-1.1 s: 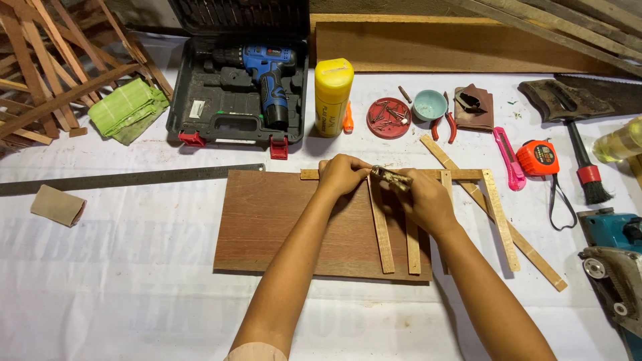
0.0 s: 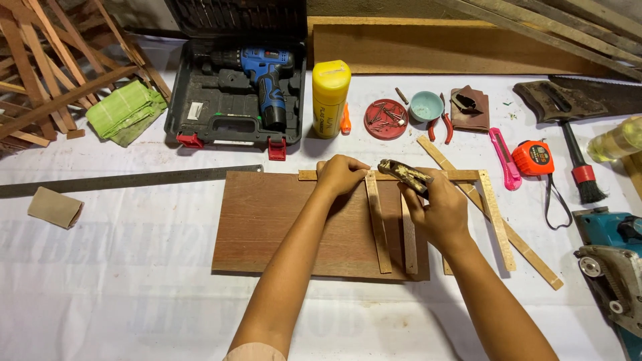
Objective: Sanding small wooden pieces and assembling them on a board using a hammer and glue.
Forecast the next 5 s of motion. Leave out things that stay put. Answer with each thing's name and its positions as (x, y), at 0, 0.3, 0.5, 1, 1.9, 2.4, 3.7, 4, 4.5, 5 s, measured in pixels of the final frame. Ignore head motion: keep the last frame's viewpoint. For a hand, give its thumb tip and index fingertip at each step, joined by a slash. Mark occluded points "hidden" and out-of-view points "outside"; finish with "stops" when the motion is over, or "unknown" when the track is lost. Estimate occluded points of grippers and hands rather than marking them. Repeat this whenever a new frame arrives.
claw hammer with short dark handle: (411, 179) (390, 174) (397, 163) (389, 176) (393, 169) (390, 183) (396, 175) (384, 180) (400, 167) (462, 204)
left hand: (367, 173)/(367, 171) (365, 173)/(366, 170) (365, 174)/(365, 171) (364, 175)/(364, 172) (364, 177)/(364, 173) (364, 176)/(366, 172) (364, 176)/(365, 173) (365, 177)/(366, 174) (365, 170)/(366, 158) (435, 208)/(443, 187)
right hand: (402, 186)/(417, 172) (385, 181)/(398, 172) (389, 174)/(403, 164) (384, 184)/(397, 174) (388, 179)/(403, 174) (385, 192)/(399, 185) (391, 185)/(407, 179) (384, 194)/(394, 182) (392, 176)/(405, 166) (452, 213)/(460, 204)

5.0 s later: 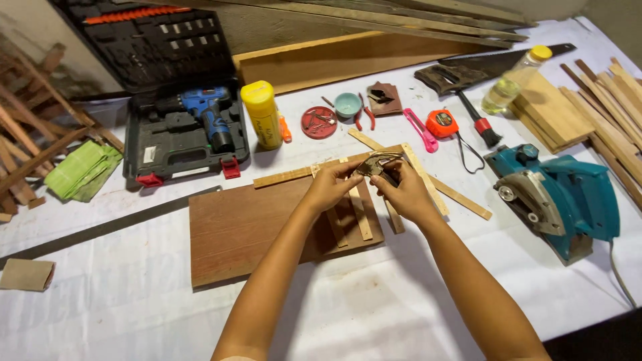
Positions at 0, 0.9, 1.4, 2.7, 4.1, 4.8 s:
claw hammer with short dark handle: (382, 169) (430, 175) (313, 206) (130, 252) (151, 250) (151, 250)
left hand: (362, 179)/(365, 160) (408, 184)/(405, 166) (307, 213)/(298, 194) (137, 262)/(110, 244) (335, 200)/(320, 178) (388, 206)/(385, 192)
right hand: (375, 178)/(381, 171) (428, 191)/(427, 174) (317, 221)/(314, 202) (138, 261)/(131, 245) (351, 194)/(351, 180) (391, 192)/(392, 177)

